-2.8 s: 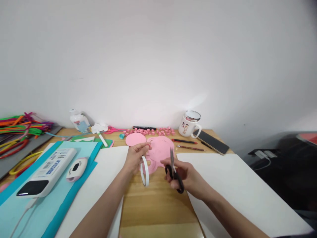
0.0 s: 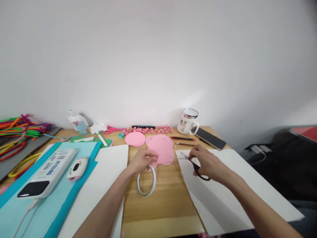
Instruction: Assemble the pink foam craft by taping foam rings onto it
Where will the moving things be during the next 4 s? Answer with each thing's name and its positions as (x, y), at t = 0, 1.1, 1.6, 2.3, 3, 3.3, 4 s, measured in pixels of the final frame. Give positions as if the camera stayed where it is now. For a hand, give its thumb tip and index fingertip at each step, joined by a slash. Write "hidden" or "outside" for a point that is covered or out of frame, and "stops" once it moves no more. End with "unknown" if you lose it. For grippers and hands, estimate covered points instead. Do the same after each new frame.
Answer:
small rolled pink flower: (155, 157) (158, 154) (157, 151) (157, 152) stops
left hand: (159, 158)/(159, 159) (160, 155)/(161, 152) (157, 152)/(159, 150) (157, 153)/(159, 150) (158, 153)/(160, 151) (159, 154)/(161, 154) (160, 155)/(162, 154)
right hand: (197, 169)/(190, 160) (185, 152)/(186, 156) (159, 153)/(161, 153) (161, 151)/(162, 155) (162, 151)/(163, 156) (162, 153)/(163, 158) (161, 155)/(161, 159)

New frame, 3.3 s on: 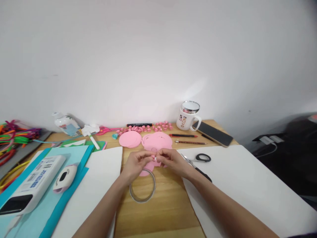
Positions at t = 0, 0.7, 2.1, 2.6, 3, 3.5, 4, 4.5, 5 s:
small rolled pink flower: (155, 158) (154, 159) (154, 158) (154, 158) (154, 158) (154, 158) (149, 152) (153, 155) (154, 157)
left hand: (154, 159)/(157, 158) (155, 160)/(157, 158) (154, 157)/(157, 155) (154, 157)/(157, 157) (154, 158)/(157, 158) (153, 157)/(155, 156) (149, 154)/(150, 149) (153, 157)/(155, 154) (155, 159)/(157, 158)
right hand: (156, 157)/(159, 162) (156, 160)/(157, 164) (155, 157)/(156, 162) (156, 158)/(155, 162) (155, 159)/(155, 163) (157, 157)/(157, 161) (154, 168)/(156, 170) (160, 157)/(157, 159) (160, 158)/(157, 159)

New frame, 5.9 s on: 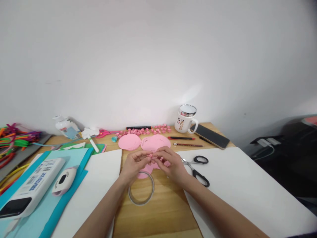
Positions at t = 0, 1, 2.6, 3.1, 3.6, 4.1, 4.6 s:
small rolled pink flower: (151, 157) (150, 155) hidden (113, 144) stops
small teal rolled flower: (114, 139) (114, 139) (114, 139) (114, 139) (113, 141) (122, 153) hidden
left hand: (153, 158)/(154, 154) (151, 156)/(151, 150) (132, 159)/(135, 157) unknown
right hand: (158, 160)/(152, 157) (158, 159)/(154, 158) (121, 141)/(121, 142) (114, 145)/(114, 144) (115, 138)/(115, 137) (123, 148)/(121, 150) (165, 157)/(163, 157)

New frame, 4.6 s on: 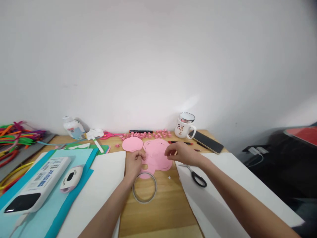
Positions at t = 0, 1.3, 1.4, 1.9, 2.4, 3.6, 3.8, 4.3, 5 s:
pink spiral-cut foam disc: (158, 151) (157, 151) (157, 151) (156, 144) (154, 158) stops
left hand: (140, 159)/(145, 159) (144, 153)/(143, 150) (144, 153)/(144, 150) (150, 150)/(152, 151) (150, 152)/(151, 152) (152, 154)/(154, 155) (152, 153)/(153, 154) (154, 155)/(155, 156) (152, 153)/(153, 153)
right hand: (168, 158)/(166, 158) (161, 153)/(159, 146) (162, 150)/(161, 145) (160, 151)/(158, 146) (156, 156)/(156, 151) (156, 154)/(152, 154) (158, 153)/(151, 154) (155, 158)/(153, 155) (157, 153)/(153, 153)

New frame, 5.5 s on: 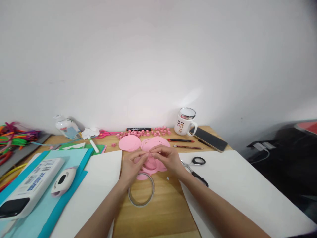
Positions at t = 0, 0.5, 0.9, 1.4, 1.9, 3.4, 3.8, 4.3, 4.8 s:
pink spiral-cut foam disc: (150, 164) (150, 163) (150, 163) (150, 164) (151, 165) (148, 169) stops
left hand: (149, 155)/(150, 154) (148, 155)/(149, 154) (148, 154)/(149, 154) (149, 155)/(150, 156) (150, 157)/(154, 158) (149, 157)/(152, 162) (150, 157)/(152, 163) (149, 157)/(149, 163) (150, 157)/(150, 160)
right hand: (153, 155)/(151, 155) (154, 156)/(154, 147) (155, 153)/(153, 147) (154, 154)/(155, 146) (152, 158)/(154, 148) (151, 160)/(147, 157) stops

